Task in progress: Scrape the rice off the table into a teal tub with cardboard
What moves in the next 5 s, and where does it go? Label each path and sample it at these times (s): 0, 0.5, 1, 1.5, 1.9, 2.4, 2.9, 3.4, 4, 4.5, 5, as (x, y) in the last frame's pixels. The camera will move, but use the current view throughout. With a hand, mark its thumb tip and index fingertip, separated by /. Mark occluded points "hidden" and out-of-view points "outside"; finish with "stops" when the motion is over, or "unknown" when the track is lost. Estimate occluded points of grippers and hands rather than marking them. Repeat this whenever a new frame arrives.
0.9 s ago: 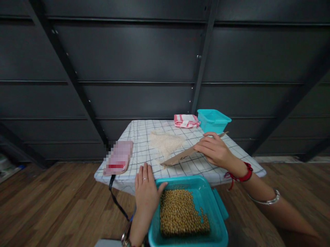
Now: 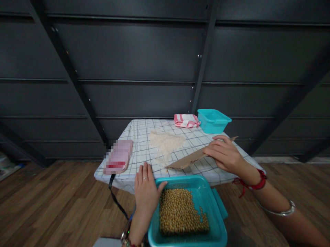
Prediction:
brown cardboard piece: (196, 156) (197, 156) (204, 157) (205, 160) (205, 159) (204, 159) (200, 160) (202, 164) (202, 156) (199, 162) (198, 160)
right hand: (213, 152)/(201, 155) (213, 153)/(202, 156) (219, 154)/(209, 156) (222, 154)/(211, 158) (220, 153)/(211, 156) (219, 155)/(208, 158) (216, 155)/(206, 158) (221, 158)/(211, 162) (219, 154)/(206, 157) (218, 157)/(205, 162) (215, 157)/(203, 160)

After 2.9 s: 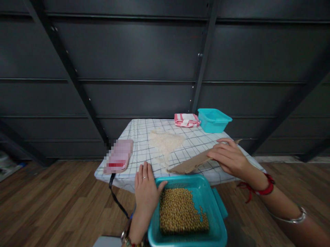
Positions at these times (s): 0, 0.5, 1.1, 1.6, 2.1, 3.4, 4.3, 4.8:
brown cardboard piece: (200, 159) (202, 163) (203, 155) (199, 162) (198, 160) (195, 159) (188, 148) (185, 162)
right hand: (216, 155)/(206, 158) (221, 158)/(211, 162) (219, 154)/(207, 156) (218, 157)/(206, 161) (215, 156)/(204, 160) (212, 157)/(200, 160) (196, 148)/(186, 148) (190, 163)/(181, 164)

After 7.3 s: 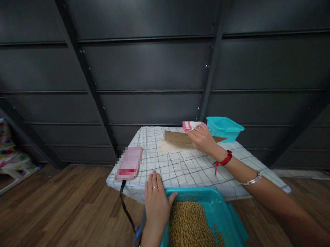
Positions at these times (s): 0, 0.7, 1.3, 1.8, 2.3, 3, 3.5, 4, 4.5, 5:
brown cardboard piece: (188, 139) (191, 133) (191, 136) (189, 141) (193, 147) (202, 153) (208, 159) (220, 172) (229, 178) (183, 127)
right hand: (193, 135)/(185, 134) (193, 130)/(187, 130) (194, 128)/(189, 130) (192, 135)/(185, 138) (198, 142)/(188, 144) (212, 149)/(200, 150) (220, 155)/(207, 155) (236, 170)/(224, 174) (249, 177)/(235, 180) (185, 125)/(181, 125)

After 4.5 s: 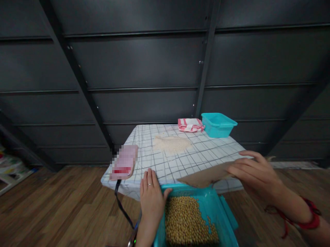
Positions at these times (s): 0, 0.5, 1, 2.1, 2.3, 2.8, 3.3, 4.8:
brown cardboard piece: (219, 172) (177, 124) (166, 127) (161, 131) (165, 132) (178, 140) (169, 138) (171, 145)
right hand: (237, 170)/(224, 173) (179, 122)/(175, 122) (165, 124)/(163, 125) (166, 129)/(160, 130) (172, 130)/(164, 131) (190, 132)/(181, 135) (177, 132)/(169, 135) (181, 143)/(174, 146)

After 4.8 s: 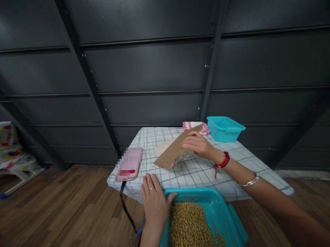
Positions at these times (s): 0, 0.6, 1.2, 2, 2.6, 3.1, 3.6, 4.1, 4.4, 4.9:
brown cardboard piece: (177, 148) (183, 146) (191, 142) (188, 146) (189, 152) (191, 153) (194, 153) (196, 157) (198, 160) (200, 162)
right hand: (187, 146)/(180, 149) (193, 148)/(187, 151) (203, 141)/(193, 144) (199, 143)/(190, 146) (203, 147)/(192, 150) (209, 150)/(196, 153) (209, 151)/(196, 153) (211, 156)/(198, 157) (214, 159)/(201, 160) (216, 160)/(202, 161)

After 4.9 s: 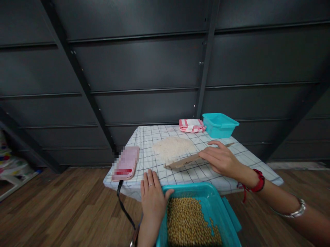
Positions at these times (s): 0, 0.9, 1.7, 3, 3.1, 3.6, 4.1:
brown cardboard piece: (195, 158) (193, 160) (194, 161) (198, 160) (199, 160) (217, 155) (215, 158)
right hand: (210, 155)/(196, 157) (209, 157)/(195, 159) (207, 158)/(196, 161) (211, 159)/(201, 162) (214, 158)/(204, 161) (231, 154)/(216, 154) (227, 157)/(213, 157)

